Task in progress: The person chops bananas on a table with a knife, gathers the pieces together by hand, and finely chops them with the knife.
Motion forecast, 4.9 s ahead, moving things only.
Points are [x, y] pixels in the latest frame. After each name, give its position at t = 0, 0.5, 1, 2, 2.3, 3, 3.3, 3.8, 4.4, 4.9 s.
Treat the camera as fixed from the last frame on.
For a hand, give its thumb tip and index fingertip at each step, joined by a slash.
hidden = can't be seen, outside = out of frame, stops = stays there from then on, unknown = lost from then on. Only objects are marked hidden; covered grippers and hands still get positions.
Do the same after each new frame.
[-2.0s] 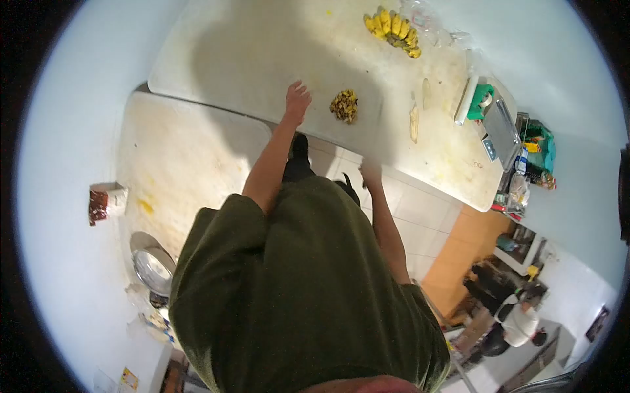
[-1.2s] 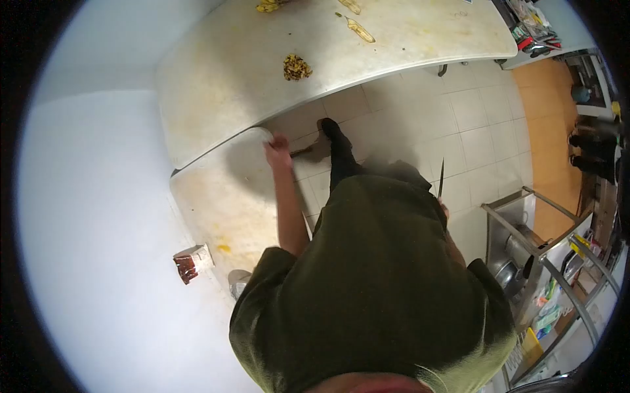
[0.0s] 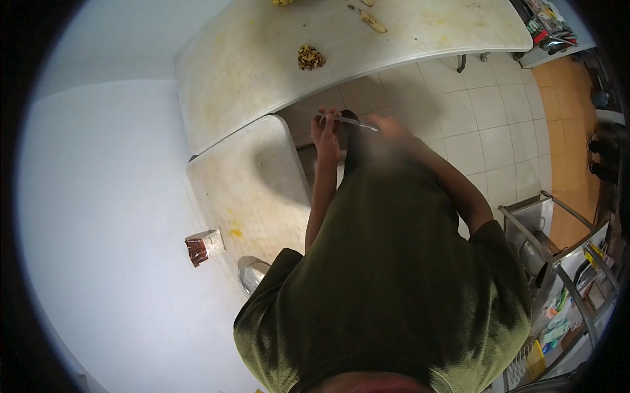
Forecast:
large steel kitchen knife: [349, 121] [337, 123] [338, 126] [336, 66] [340, 66] [341, 65] [339, 56] [324, 52] [320, 54] [310, 49]
pile of chopped banana pieces: [310, 58] [310, 58] [310, 58] [316, 58] [320, 63] [320, 62] [302, 56] [321, 60] stops
left hand: [329, 115]/[325, 110] [320, 121]/[317, 116] [321, 119]/[318, 118] [301, 46]/[294, 37] [320, 50]/[316, 40] [318, 50]/[315, 39] [295, 38]/[282, 26] [306, 64]/[287, 57] [310, 57]/[293, 51] [307, 57]/[297, 51]
right hand: [364, 132]/[369, 128] [362, 135]/[370, 131] [356, 141]/[366, 139] [349, 68]/[359, 69] [349, 69]/[358, 70] [346, 68]/[356, 68] [345, 64]/[353, 65] [329, 60]/[352, 64] [322, 58]/[334, 62] [317, 51]/[330, 64]

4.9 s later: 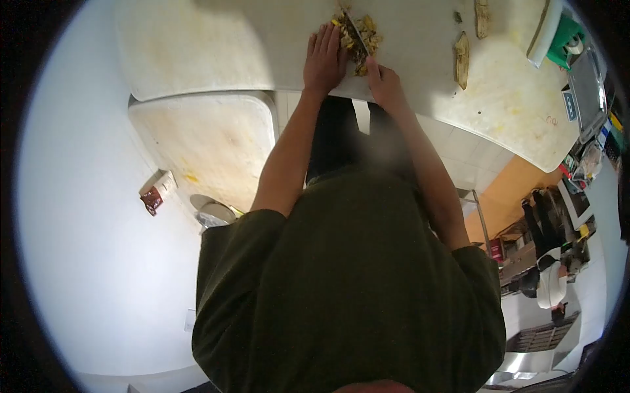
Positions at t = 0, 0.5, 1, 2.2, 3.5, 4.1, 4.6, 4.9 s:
large steel kitchen knife: [357, 37] [377, 55] [374, 48] [369, 45] [359, 35] [371, 53] [382, 68] [364, 77]
pile of chopped banana pieces: [357, 39] [357, 46] [350, 43] [345, 36] [343, 36] [343, 62] [346, 55] [346, 57]
left hand: [346, 48]/[336, 27] [347, 48]/[336, 27] [344, 46]/[332, 24] [343, 45]/[331, 23] [343, 48]/[333, 28] [337, 62]/[333, 48] [354, 68]/[354, 39] [352, 69]/[353, 41]
right hand: [370, 60]/[373, 78] [379, 67]/[385, 83] [380, 69]/[379, 90] [379, 71]/[381, 91] [367, 65]/[371, 91] [372, 86]/[361, 107] [375, 104]/[382, 99] [362, 116]/[377, 102]

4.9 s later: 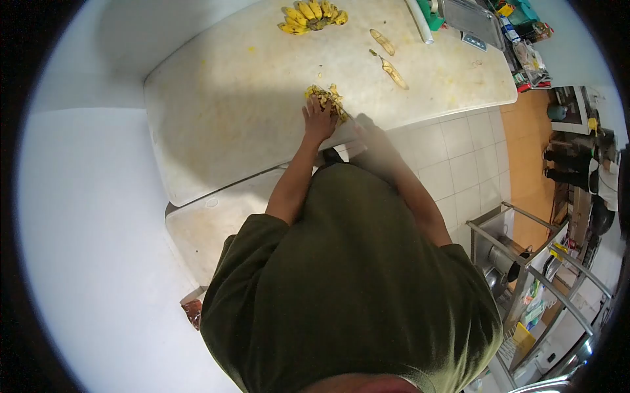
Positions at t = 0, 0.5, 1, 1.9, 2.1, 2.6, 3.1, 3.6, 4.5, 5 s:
large steel kitchen knife: [345, 111] [340, 107] [341, 108] [339, 102] [342, 103] [344, 107] [344, 106] [349, 111] [427, 178] [404, 137]
left hand: [337, 118]/[328, 99] [337, 118]/[328, 99] [338, 118]/[328, 102] [338, 113]/[327, 96] [338, 112]/[326, 96] [336, 112]/[325, 94] [336, 112]/[324, 94] [325, 124]/[312, 104] [334, 92]/[327, 83] [306, 108]/[301, 100]
right hand: [356, 132]/[363, 129] [354, 128]/[365, 132] [352, 138]/[364, 138] [352, 127]/[363, 133] [354, 132]/[361, 133] [364, 133]/[364, 131] [356, 128]/[365, 133] [357, 125]/[365, 131] [421, 185]/[410, 198] [407, 162]/[411, 171]

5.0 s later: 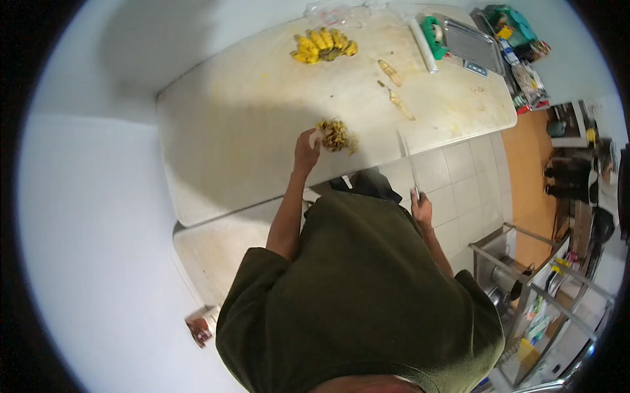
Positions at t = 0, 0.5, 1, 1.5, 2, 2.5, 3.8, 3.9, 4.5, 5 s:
large steel kitchen knife: [411, 167] [351, 148] [425, 182] [436, 233] [414, 175] [421, 172] [389, 122] [393, 128] stops
left hand: [319, 139]/[314, 131] [286, 175]/[284, 173] [330, 137]/[312, 122] [359, 152]/[341, 122] [358, 148]/[341, 118] [353, 141]/[348, 122] [341, 144]/[342, 145] [367, 140]/[361, 133] [443, 137]/[432, 121] [456, 137]/[442, 119]
right hand: [413, 191]/[416, 199] [365, 163]/[374, 163] [422, 199]/[422, 207] [429, 240]/[423, 252] [412, 198]/[412, 208] [419, 191]/[418, 203] [400, 139]/[401, 128] [396, 129]/[391, 130] [436, 84]/[409, 91] [440, 86]/[408, 98]

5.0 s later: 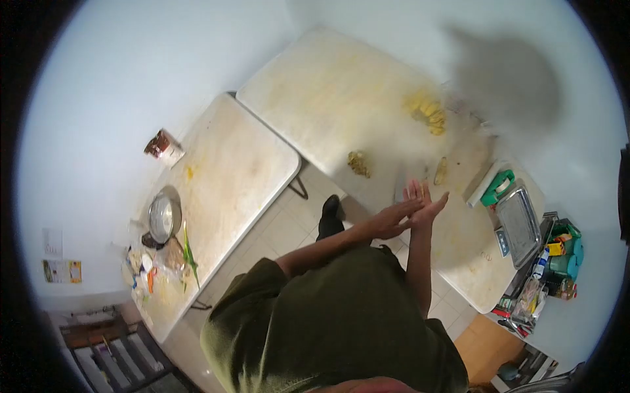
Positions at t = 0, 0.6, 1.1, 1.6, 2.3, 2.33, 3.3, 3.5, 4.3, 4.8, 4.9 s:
left hand: [416, 223]/[422, 205] [411, 202]/[414, 179] [400, 193]/[415, 182] [363, 231]/[382, 233] [361, 157]/[365, 162] [358, 151]/[363, 156] [332, 130]/[331, 136] [315, 117]/[313, 125] [333, 127]/[336, 122] [362, 245]/[370, 240] [360, 238]/[358, 239]
right hand: [449, 192]/[424, 182] [462, 187]/[446, 173] [451, 192]/[438, 176] [408, 263]/[409, 245] [436, 152]/[442, 149] [437, 138]/[446, 135] [231, 75]/[287, 44] [410, 127]/[385, 152] [401, 206]/[393, 195] [419, 242]/[407, 226] [414, 233]/[410, 228]

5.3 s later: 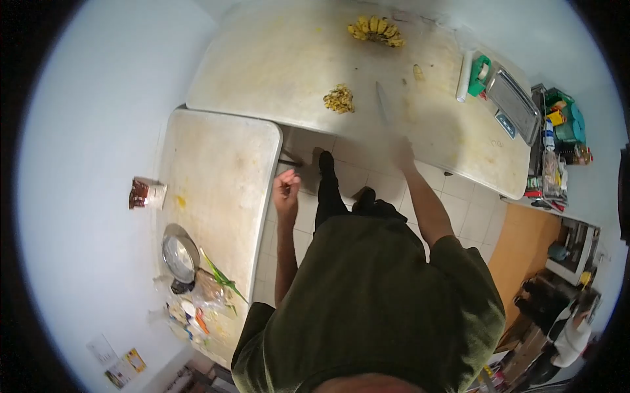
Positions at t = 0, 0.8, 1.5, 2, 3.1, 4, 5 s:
large steel kitchen knife: [386, 113] [381, 66] [380, 81] [362, 114] [345, 119] hidden [423, 148]
left hand: [297, 179]/[293, 172] [396, 89]/[404, 88] [334, 72]/[337, 74] [344, 105]/[345, 82] [342, 110]/[343, 80] [297, 113]/[296, 104] [290, 127]/[288, 127]
right hand: [388, 139]/[399, 138] [400, 112]/[395, 113] [372, 109]/[377, 119] [357, 151]/[363, 160] [340, 145]/[347, 152] [349, 125]/[356, 134] [409, 174]/[414, 180]

